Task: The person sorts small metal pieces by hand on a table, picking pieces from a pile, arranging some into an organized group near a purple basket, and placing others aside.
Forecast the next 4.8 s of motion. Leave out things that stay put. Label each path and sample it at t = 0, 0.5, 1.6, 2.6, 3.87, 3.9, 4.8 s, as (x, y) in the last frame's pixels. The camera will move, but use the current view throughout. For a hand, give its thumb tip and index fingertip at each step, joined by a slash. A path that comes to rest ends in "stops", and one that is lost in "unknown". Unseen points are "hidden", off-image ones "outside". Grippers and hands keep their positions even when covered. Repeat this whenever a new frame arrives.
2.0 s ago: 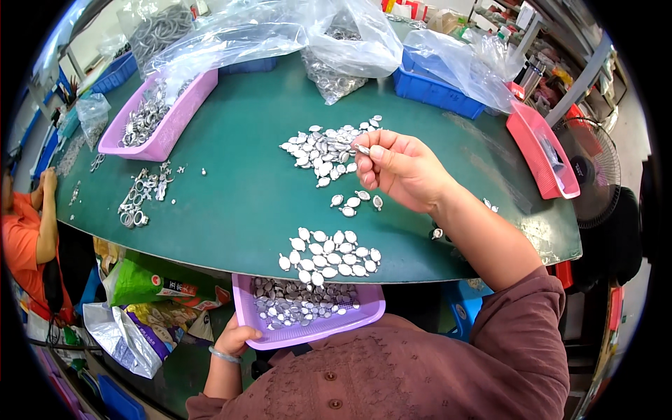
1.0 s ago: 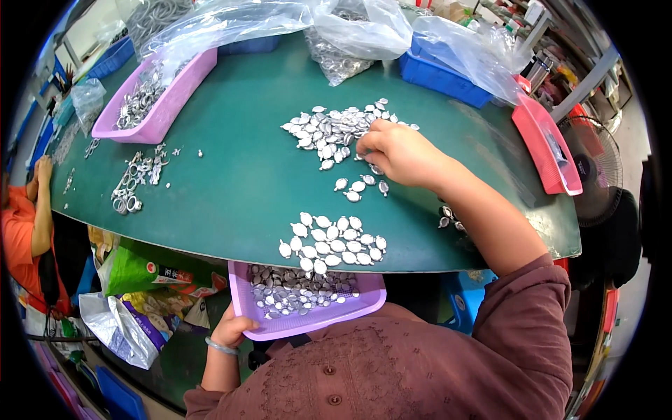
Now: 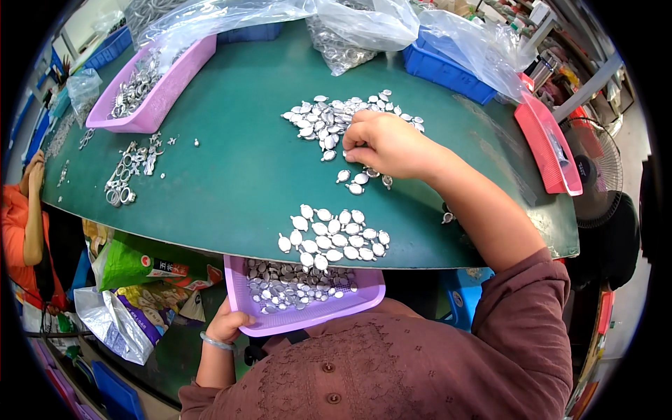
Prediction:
oval silver metal piece: hidden hidden hidden (383, 166) (363, 169) stops
oval silver metal piece: hidden hidden hidden hidden (366, 144) (366, 144) (375, 161)
right hand: (353, 153)/(352, 147) (349, 155)/(340, 149) (335, 157)/(339, 145) (393, 163)/(386, 159) (394, 135)/(379, 131) (394, 134)/(379, 131) (380, 152)/(384, 152)

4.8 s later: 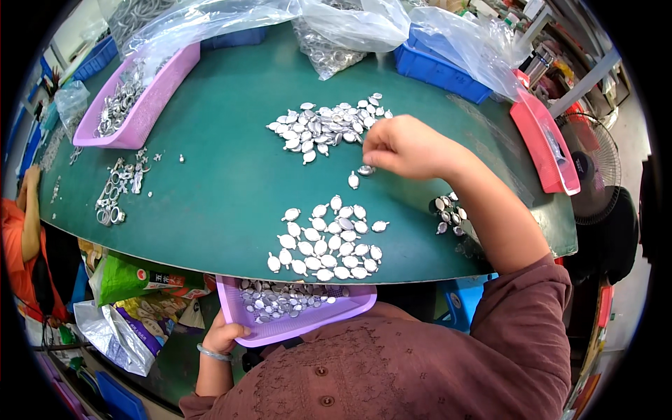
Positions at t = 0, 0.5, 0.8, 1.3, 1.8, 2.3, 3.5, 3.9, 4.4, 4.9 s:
oval silver metal piece: (365, 170) (375, 198) (375, 198) (375, 198) (375, 198) (375, 198) (375, 198) (375, 198) (375, 198) hidden
oval silver metal piece: hidden (365, 148) (365, 149) (365, 148) (368, 181) (368, 181) (368, 181) (368, 181) (368, 181) hidden
oval silver metal piece: hidden hidden hidden hidden (350, 147) (357, 159) (357, 168) (357, 168) (357, 168) hidden
right hand: (370, 161)/(374, 160) (369, 148)/(370, 146) (370, 146)/(368, 143) (375, 144)/(364, 142) (354, 145)/(354, 138) (367, 152)/(360, 146) (347, 149)/(348, 143) (366, 143)/(355, 142) (369, 148)/(357, 145) (358, 156)/(340, 151)

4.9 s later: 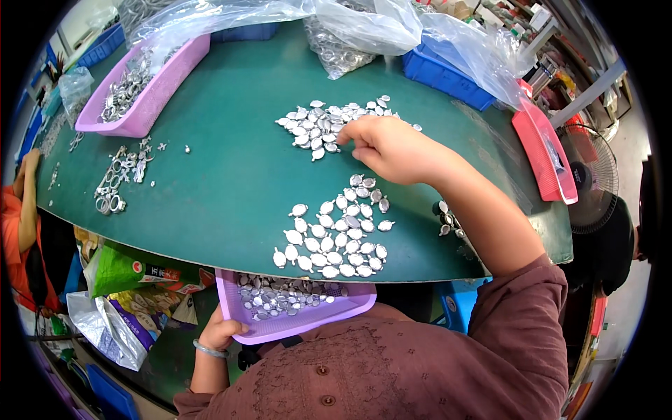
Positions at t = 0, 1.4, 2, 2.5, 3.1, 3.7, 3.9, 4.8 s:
oval silver metal piece: hidden hidden (291, 154) (290, 155) (299, 160) (455, 199) (457, 199) hidden
right hand: (366, 155)/(348, 150) (328, 144)/(322, 143) (316, 141)/(307, 138) (300, 152)/(297, 151) (309, 155)/(304, 154) (458, 196)/(459, 192) (448, 168)/(445, 163) (395, 142)/(390, 135)

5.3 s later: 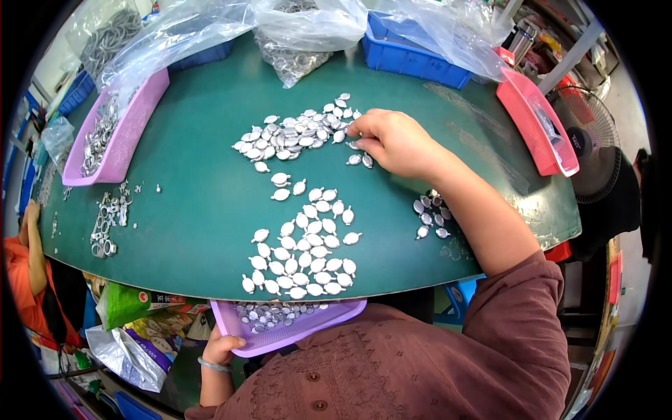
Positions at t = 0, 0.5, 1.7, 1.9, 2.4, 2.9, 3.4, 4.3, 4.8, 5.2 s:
oval silver metal piece: hidden hidden (382, 140) (382, 140) (374, 142) (375, 148) (369, 164) stops
oval silver metal piece: hidden hidden (361, 131) (361, 131) (361, 131) (361, 131) (361, 131) (362, 132) (353, 125) (347, 38)
right hand: (360, 142)/(356, 138) (353, 144)/(345, 139) (397, 141)/(389, 136) (392, 143)/(387, 136) (381, 149)/(381, 142) (384, 151)/(382, 144) (384, 136)/(378, 131) (371, 135)/(365, 129) (369, 126)/(356, 119) (377, 49)/(348, 43)

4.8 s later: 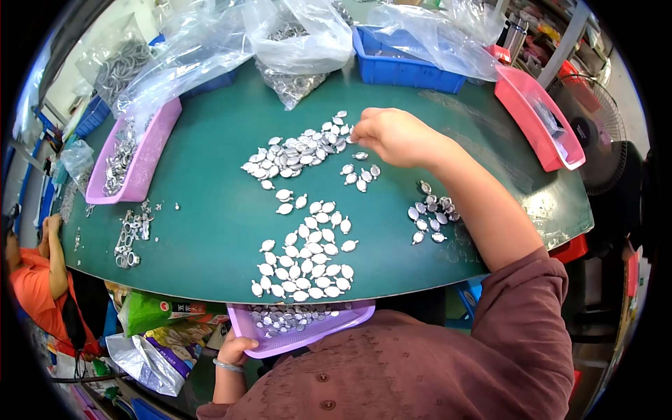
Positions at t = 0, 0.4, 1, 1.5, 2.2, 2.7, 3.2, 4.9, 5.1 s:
oval silver metal piece: (351, 140) (328, 63) hidden hidden hidden hidden hidden hidden hidden
bunch of oval silver metal pieces: (307, 258) (307, 258) (307, 258) (305, 263) (278, 275) stops
oval silver metal piece: hidden hidden hidden hidden hidden hidden hidden (284, 203) (281, 232)
right hand: (365, 140)/(354, 134) (356, 69)/(331, 67) (362, 183)/(353, 161) (312, 260)/(303, 200) (284, 292)/(272, 237) (281, 189)/(265, 163) (296, 189)/(279, 176) (311, 202)/(299, 195) (314, 184)/(289, 178)

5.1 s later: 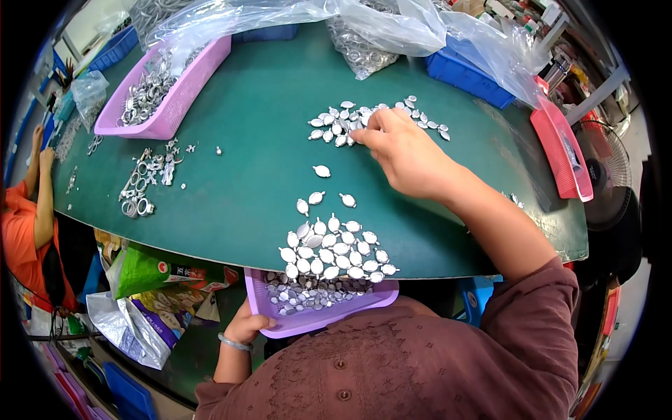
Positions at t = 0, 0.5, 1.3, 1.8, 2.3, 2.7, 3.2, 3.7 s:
oval silver metal piece: hidden (340, 141) (348, 164) (358, 171) (367, 186) stops
right hand: (382, 158)/(356, 146) (363, 145)/(347, 136) (354, 151)/(352, 146) (365, 172)/(360, 164) (373, 167)/(360, 155) (375, 128)/(363, 125) (371, 132)/(356, 126) (373, 139)/(367, 137)

